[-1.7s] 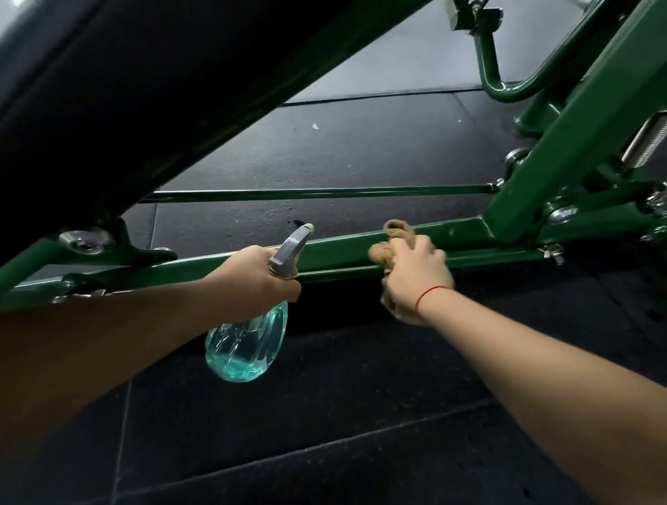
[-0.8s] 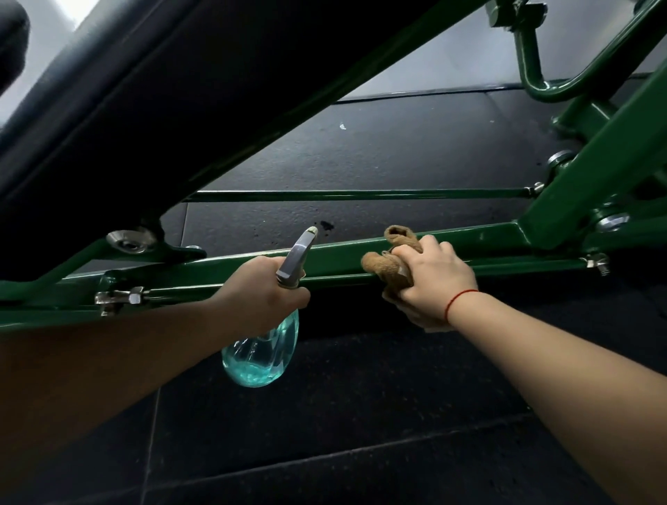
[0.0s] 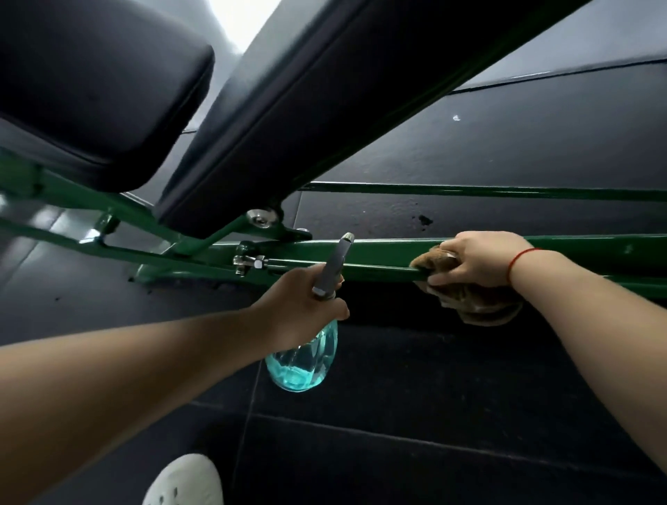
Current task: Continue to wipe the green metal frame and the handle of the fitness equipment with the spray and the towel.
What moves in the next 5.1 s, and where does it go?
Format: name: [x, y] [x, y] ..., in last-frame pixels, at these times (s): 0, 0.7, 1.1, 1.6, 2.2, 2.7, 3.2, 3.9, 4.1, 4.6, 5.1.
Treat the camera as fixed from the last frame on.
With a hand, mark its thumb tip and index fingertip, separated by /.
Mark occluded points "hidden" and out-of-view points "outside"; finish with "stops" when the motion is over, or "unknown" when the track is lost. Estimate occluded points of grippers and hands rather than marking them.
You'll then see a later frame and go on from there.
teal spray bottle: [307, 342] [210, 355] [166, 346] [172, 323] [155, 334] [161, 334] [161, 332] [130, 342] [125, 340] [114, 348] [101, 349]
brown towel: [467, 289] [324, 265] [208, 296] [170, 222] [187, 222] [228, 220] [203, 223] [162, 250] [115, 249] [178, 258] [144, 253]
left hand: [344, 307]/[339, 291] [237, 321]/[248, 308] [188, 307]/[192, 304] [186, 284]/[178, 287] [162, 294]/[162, 291] [170, 293]/[171, 284] [168, 291]/[169, 283] [136, 303]/[127, 309] [125, 304]/[128, 302] [110, 313]/[111, 309] [103, 316]/[90, 319]
right hand: [424, 281]/[437, 265] [312, 272]/[330, 247] [209, 319]/[215, 278] [172, 248]/[173, 209] [190, 249]/[172, 224] [238, 253]/[229, 214] [214, 252]/[206, 227] [173, 263]/[160, 237] [123, 258]/[115, 249] [176, 286]/[179, 287] [147, 285]/[148, 284]

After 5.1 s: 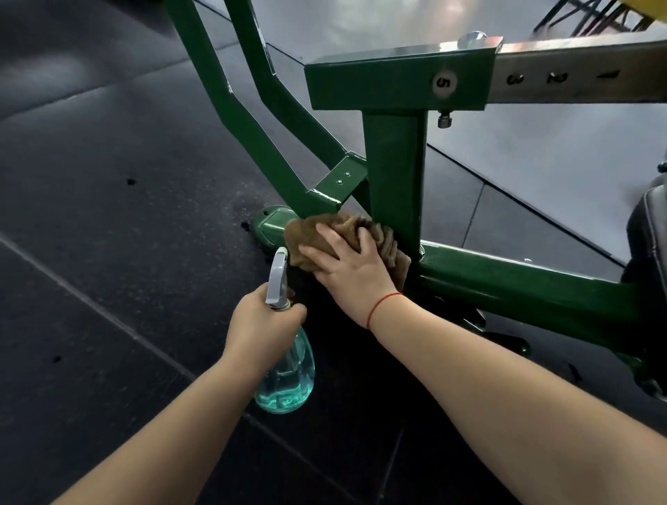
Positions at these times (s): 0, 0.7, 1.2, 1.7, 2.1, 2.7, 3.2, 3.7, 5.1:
teal spray bottle: [285, 362] [320, 376] [332, 396] [339, 398] [353, 392] [307, 377] [334, 402] [404, 415] hidden
brown towel: [344, 244] [471, 330] [493, 335] [491, 339] [438, 332] [385, 281] [401, 327] [496, 363] hidden
left hand: [295, 312]/[285, 310] [336, 326]/[338, 317] [354, 344]/[356, 334] [363, 347]/[365, 336] [368, 338]/[369, 327] [326, 321]/[327, 309] [367, 345]/[370, 335] [431, 358]/[437, 329] unknown
right hand: [327, 283]/[318, 277] [426, 338]/[417, 334] [441, 342]/[433, 330] [437, 326]/[429, 312] [427, 320]/[424, 297] [389, 288]/[382, 246] [412, 331]/[380, 301] [489, 324]/[482, 302] unknown

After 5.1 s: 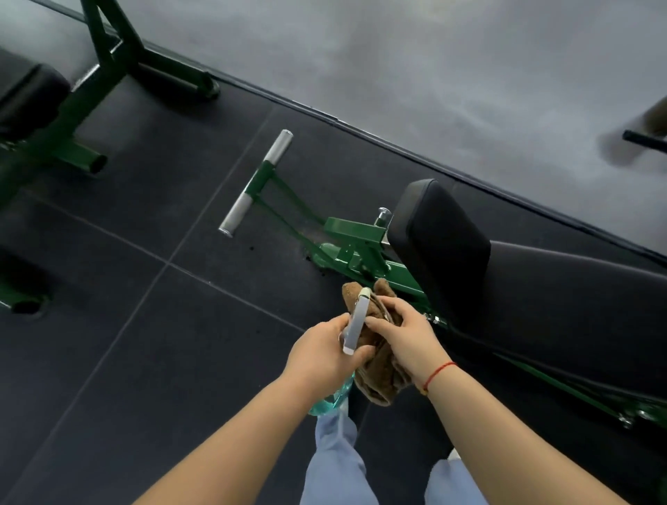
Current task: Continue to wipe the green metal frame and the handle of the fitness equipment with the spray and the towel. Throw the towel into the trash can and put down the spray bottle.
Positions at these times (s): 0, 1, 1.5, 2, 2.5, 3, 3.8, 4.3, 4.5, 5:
teal spray bottle: [339, 377] [307, 281] [106, 183] outside outside outside outside outside outside outside
brown towel: [377, 349] [376, 170] [217, 127] outside outside outside outside outside outside outside
left hand: [373, 344]/[366, 322] [330, 215]/[324, 203] [132, 124]/[130, 106] outside outside outside outside outside outside outside
right hand: [365, 315]/[368, 297] [375, 83]/[360, 45] [244, 51]/outside outside outside outside outside outside outside outside

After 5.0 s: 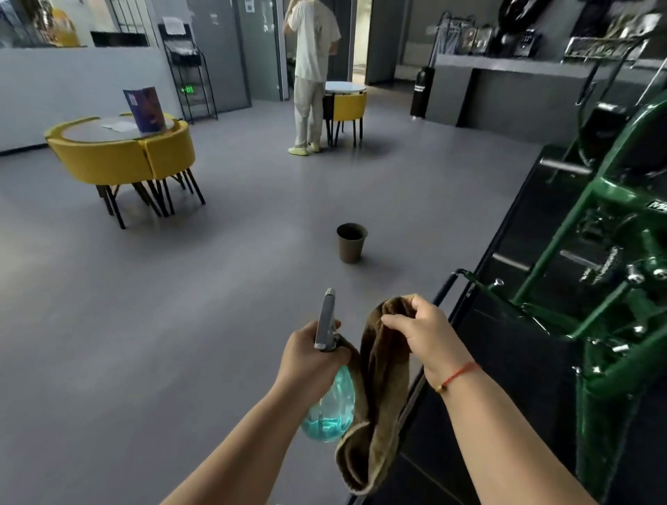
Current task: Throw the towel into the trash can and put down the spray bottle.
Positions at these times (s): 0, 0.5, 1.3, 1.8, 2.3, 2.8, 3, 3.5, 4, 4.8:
teal spray bottle: [329, 390] [296, 249] [312, 189] [315, 168] [326, 165] [336, 170] [337, 169] [337, 168] [347, 163] [330, 220]
brown towel: [379, 390] [334, 228] [342, 163] [345, 136] [352, 134] [356, 149] [356, 159] [355, 172] hidden hidden
left hand: [346, 352]/[343, 328] [314, 231]/[313, 222] [322, 180]/[323, 175] [325, 163]/[324, 163] [335, 165]/[333, 162] [340, 168]/[339, 167] [340, 167]/[339, 165] [338, 168]/[338, 164] [347, 170]/[340, 165] [326, 223]/[324, 223]
right hand: [382, 317]/[386, 312] [355, 205]/[358, 204] [358, 144]/[359, 142] [361, 119]/[359, 115] [363, 117]/[362, 118] [359, 152]/[356, 148] [361, 163]/[359, 159] [357, 171]/[355, 170] [345, 151]/[349, 159] [332, 222]/[333, 223]

